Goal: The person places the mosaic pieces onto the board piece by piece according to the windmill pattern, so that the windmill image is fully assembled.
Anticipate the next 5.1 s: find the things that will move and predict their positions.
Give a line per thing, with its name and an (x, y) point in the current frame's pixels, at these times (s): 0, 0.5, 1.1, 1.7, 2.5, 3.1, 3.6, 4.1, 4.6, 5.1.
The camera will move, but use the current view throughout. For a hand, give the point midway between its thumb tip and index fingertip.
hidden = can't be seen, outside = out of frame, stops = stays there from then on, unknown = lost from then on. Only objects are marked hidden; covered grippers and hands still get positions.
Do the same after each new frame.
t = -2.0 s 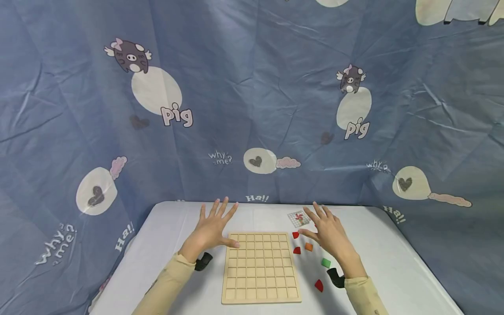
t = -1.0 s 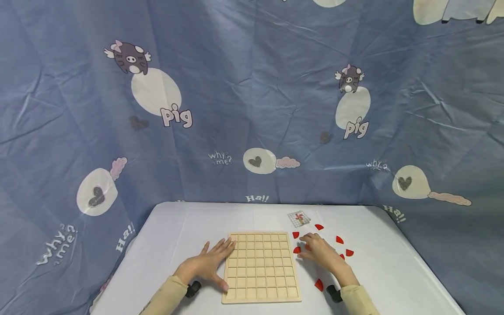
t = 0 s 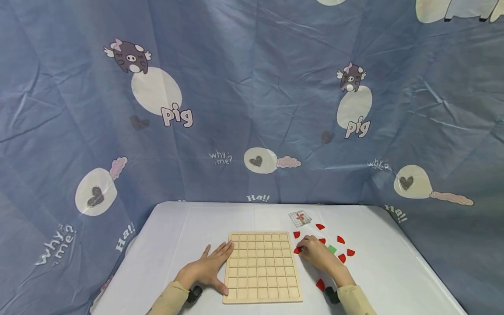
red quarter-circle mosaic piece: (298, 250) (297, 250) (295, 245) (282, 242) (264, 243) (262, 245) stops
right hand: (293, 252) (293, 251) (290, 246) (277, 243) (260, 243) (256, 245) stops

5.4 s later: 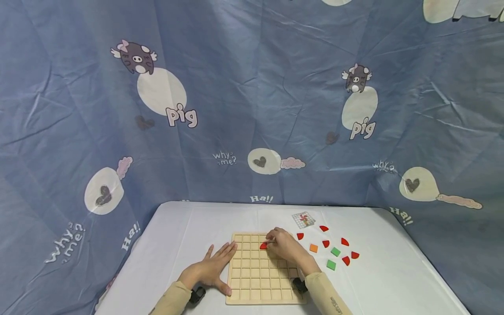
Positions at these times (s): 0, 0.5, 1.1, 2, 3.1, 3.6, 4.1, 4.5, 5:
right hand: (262, 242) (279, 238) (294, 234) (294, 237) stops

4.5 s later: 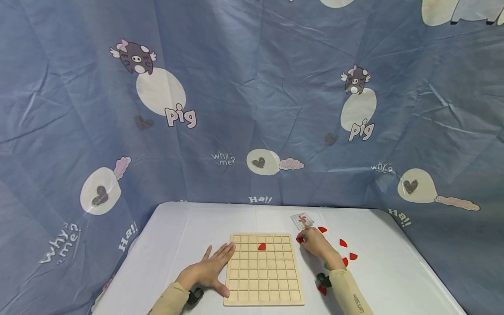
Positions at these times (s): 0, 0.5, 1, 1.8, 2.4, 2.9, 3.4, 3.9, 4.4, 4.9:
red quarter-circle mosaic piece: (299, 240) (300, 239) (300, 238) (273, 245) (262, 253) stops
right hand: (294, 241) (294, 241) (293, 240) (268, 246) (257, 252) stops

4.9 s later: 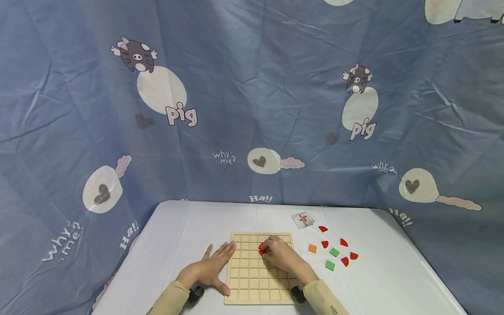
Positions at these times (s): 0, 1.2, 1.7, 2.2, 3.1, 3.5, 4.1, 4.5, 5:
red quarter-circle mosaic piece: (324, 244) (324, 244) (324, 244) (324, 244) (322, 245) (313, 243) (314, 243) (316, 243) (320, 243)
right hand: (257, 252) (294, 236) (318, 234) (321, 238) (319, 246) (315, 244) (308, 245) (310, 245) (314, 247)

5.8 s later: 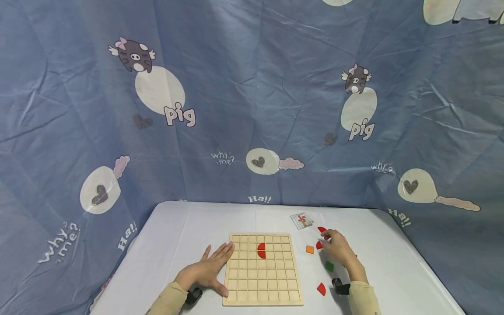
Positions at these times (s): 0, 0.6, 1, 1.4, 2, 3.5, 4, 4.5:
red quarter-circle mosaic piece: (319, 245) (319, 246) (318, 245) (318, 245) (314, 239) (272, 253) stops
right hand: (317, 241) (314, 246) (313, 246) (314, 246) (309, 240) (266, 252) stops

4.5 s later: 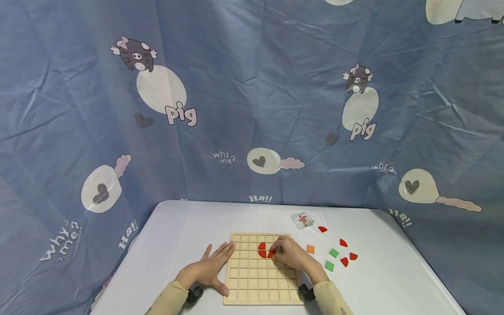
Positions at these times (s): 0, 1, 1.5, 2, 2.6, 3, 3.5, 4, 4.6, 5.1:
right hand: (266, 254) (268, 252) (286, 245) (306, 240) (319, 228) (316, 229) (316, 231) stops

